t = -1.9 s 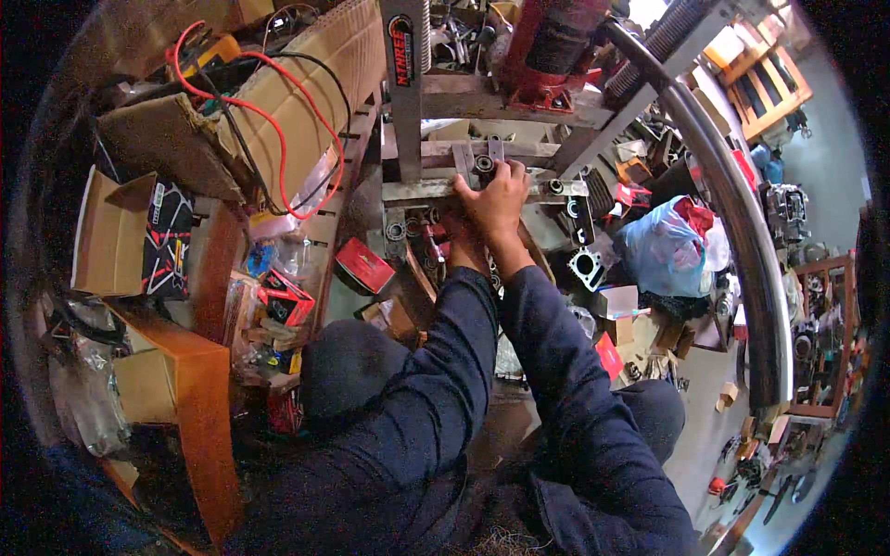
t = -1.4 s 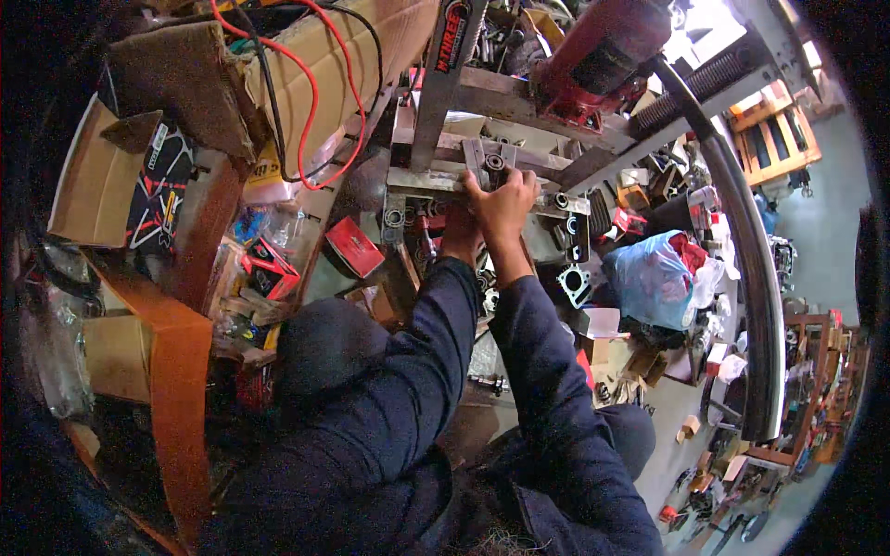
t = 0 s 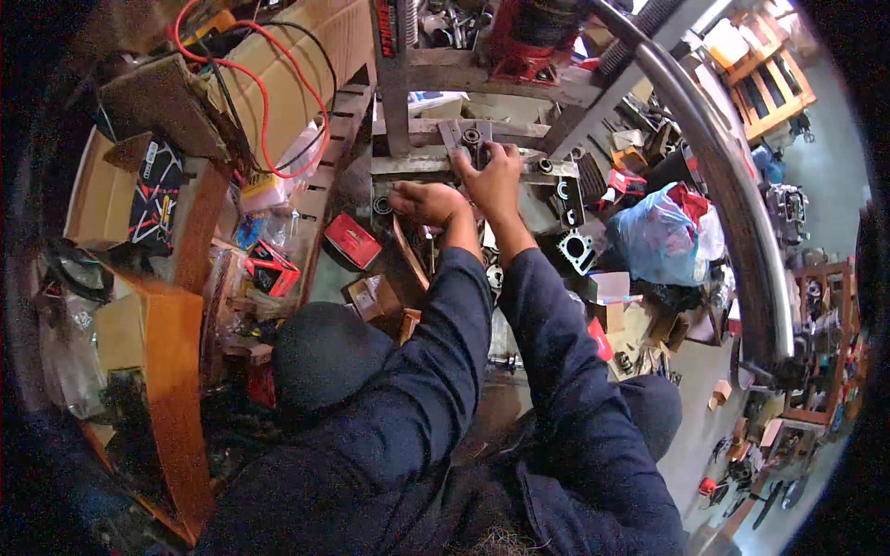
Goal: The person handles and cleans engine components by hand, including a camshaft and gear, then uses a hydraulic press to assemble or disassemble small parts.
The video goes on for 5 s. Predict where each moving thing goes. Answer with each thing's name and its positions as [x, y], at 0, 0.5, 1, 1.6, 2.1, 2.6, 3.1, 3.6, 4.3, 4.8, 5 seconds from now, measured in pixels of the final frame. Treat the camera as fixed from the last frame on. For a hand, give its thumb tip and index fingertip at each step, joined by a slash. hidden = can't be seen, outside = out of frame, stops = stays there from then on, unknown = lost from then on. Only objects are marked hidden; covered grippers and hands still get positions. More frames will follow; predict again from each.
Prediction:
camshaft with bearing: [471, 136] [455, 145] [449, 133] [455, 130] [455, 134] [456, 131] [468, 134] [481, 138] stops
left hand: [400, 184]/[403, 185] [463, 149]/[442, 131] [453, 147]/[427, 124] [456, 140]/[461, 121] [461, 141]/[463, 121] [459, 144]/[460, 122] [455, 153]/[447, 107] [449, 151]/[436, 127] [444, 147]/[438, 117] [447, 153]/[446, 129] [453, 157]/[447, 131]
right hand: [465, 155]/[492, 143] [469, 162]/[484, 149] [469, 160]/[484, 153] [468, 162]/[481, 156] [471, 162]/[483, 156] [483, 154]/[488, 144] [474, 143]/[477, 118] stops

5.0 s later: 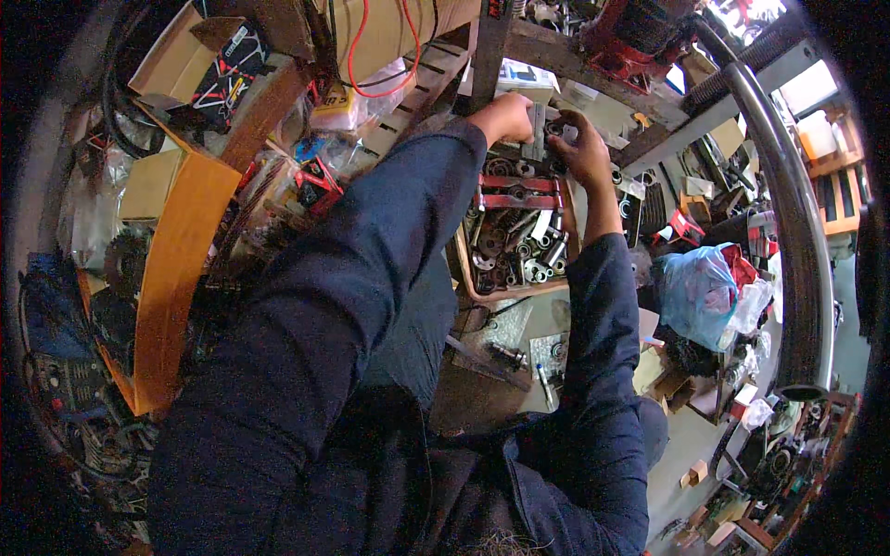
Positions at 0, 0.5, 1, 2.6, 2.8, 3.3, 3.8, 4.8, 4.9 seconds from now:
left hand: [529, 140]/[530, 115] [534, 145]/[533, 118] [537, 143]/[535, 110] [531, 145]/[525, 119] [539, 198]/[520, 188] [486, 246]/[498, 242] [457, 224]/[470, 222] [481, 206]/[497, 173] [482, 209]/[496, 175]
right hand: [554, 138]/[567, 113] [550, 134]/[567, 113] [557, 140]/[565, 118] [598, 216]/[606, 199] [617, 439]/[615, 414] [595, 466]/[584, 463] [532, 416]/[536, 406] stops

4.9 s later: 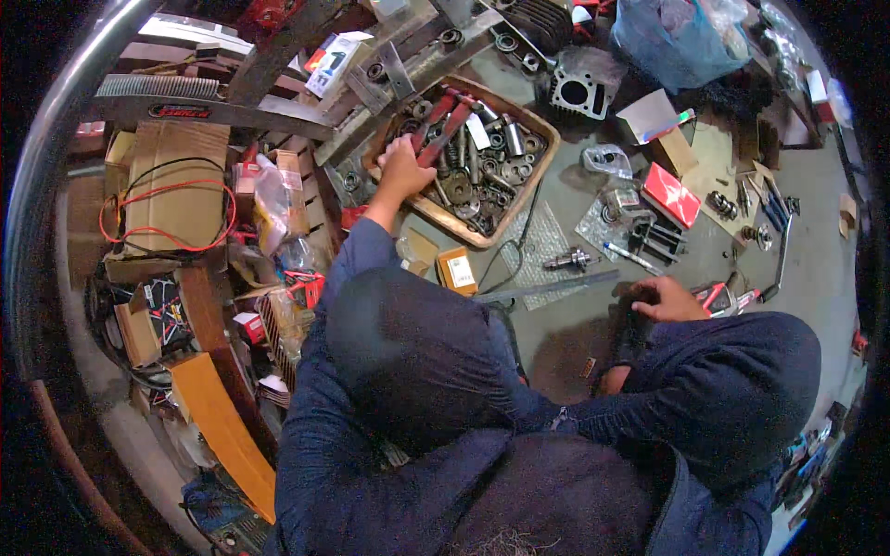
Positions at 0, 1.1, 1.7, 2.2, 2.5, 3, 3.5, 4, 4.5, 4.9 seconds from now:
red bearing puller: [438, 128] [423, 136] [423, 116] [409, 137] stops
short silver metal pin: hidden hidden hidden [378, 128] [341, 79] [357, 61] [356, 61] [368, 60] stops
left hand: [432, 172]/[413, 138] [428, 170]/[412, 145] [437, 158]/[436, 152] [377, 132]/[376, 122] [353, 72]/[353, 69] [367, 52]/[367, 49] [364, 57]/[364, 52] [367, 55]/[368, 49] stops
right hand: [637, 308]/[634, 292] [637, 307]/[636, 290] [637, 306]/[635, 287] [715, 238]/[699, 190] [697, 179]/[648, 99] [623, 183]/[596, 156] [551, 140]/[557, 139] [532, 125]/[540, 131] [528, 127]/[524, 121] [515, 118]/[523, 116]

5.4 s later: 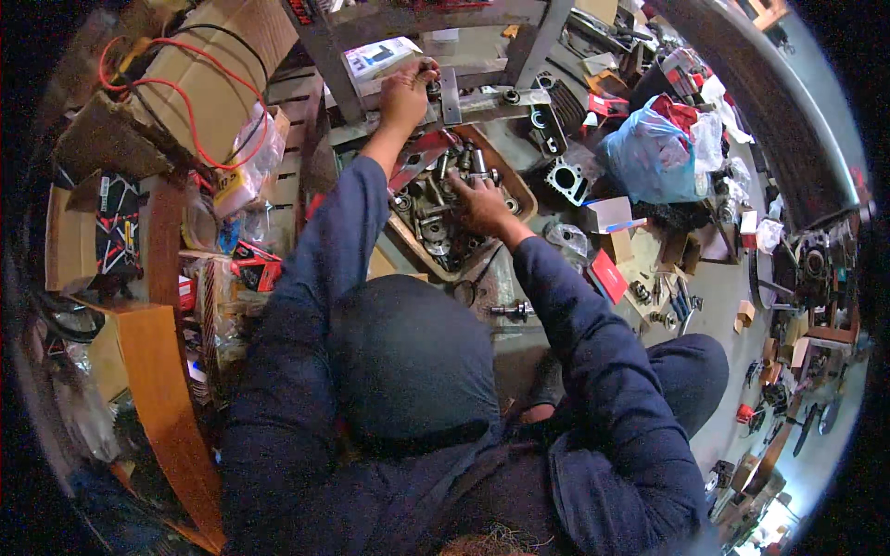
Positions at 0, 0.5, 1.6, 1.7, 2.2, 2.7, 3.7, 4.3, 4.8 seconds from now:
long steel press pump handle: [758, 90] [758, 90] [758, 90] [758, 90] [758, 90] [758, 90] [758, 90] [758, 90] [629, 29]
thin dark steel rod: hidden hidden hidden hidden hidden [437, 219] [434, 56] stops
right hand: [459, 209]/[457, 189] [457, 218]/[455, 210] [468, 257]/[456, 246] [470, 252]/[461, 239] [442, 230]/[448, 233] [440, 230]/[439, 223] [439, 52]/[443, 47] [449, 82]/[457, 71] unknown

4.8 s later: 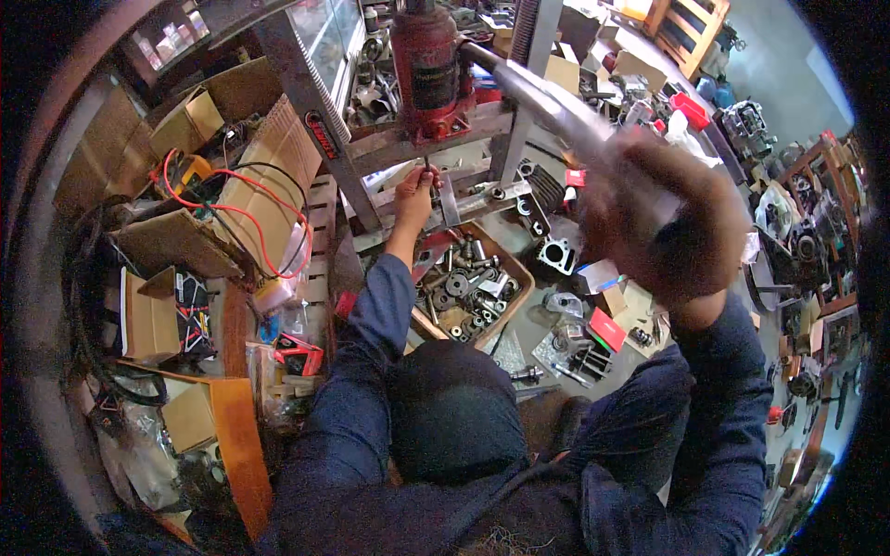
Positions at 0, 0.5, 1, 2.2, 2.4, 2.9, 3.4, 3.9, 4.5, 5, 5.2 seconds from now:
long steel press pump handle: [577, 125] [573, 128] [601, 34] [562, 151] [593, 106] [545, 149] [523, 170] [522, 177] [604, 115] [603, 57] [540, 179]
right hand: [603, 177]/[636, 117] [609, 225]/[588, 187] [676, 161]/[687, 132] [618, 262]/[609, 243] [617, 232]/[604, 196] [602, 241]/[591, 228] [587, 279]/[580, 254] [577, 306]/[556, 284] [640, 194]/[622, 157] [678, 200]/[681, 169] [583, 271]/[569, 253]

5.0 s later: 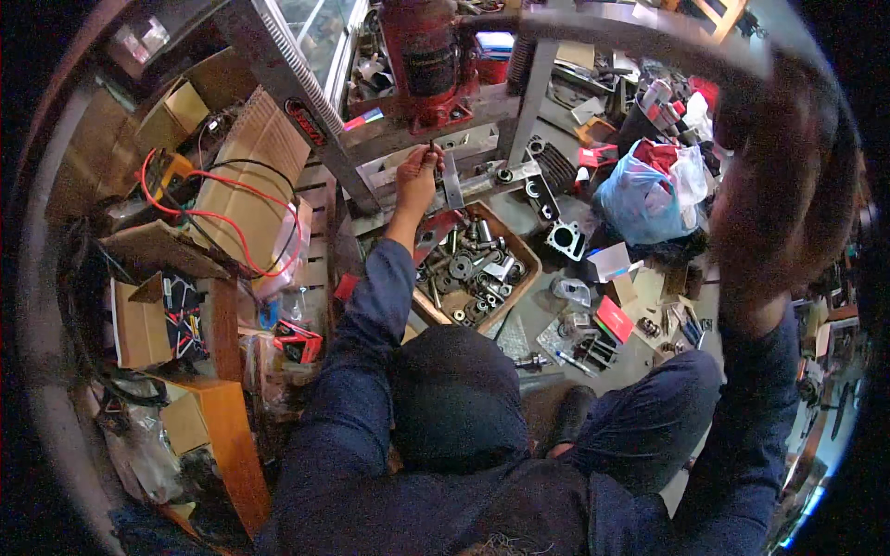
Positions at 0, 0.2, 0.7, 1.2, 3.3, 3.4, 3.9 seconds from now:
long steel press pump handle: [626, 33] [549, 176] [523, 180] [532, 179] [625, 62] [609, 114] [630, 101]
right hand: [704, 210]/[712, 178] [590, 282]/[575, 261] [565, 310]/[547, 294] [564, 326]/[542, 298] [647, 198]/[664, 149] [638, 215]/[670, 163] [681, 208]/[702, 150]

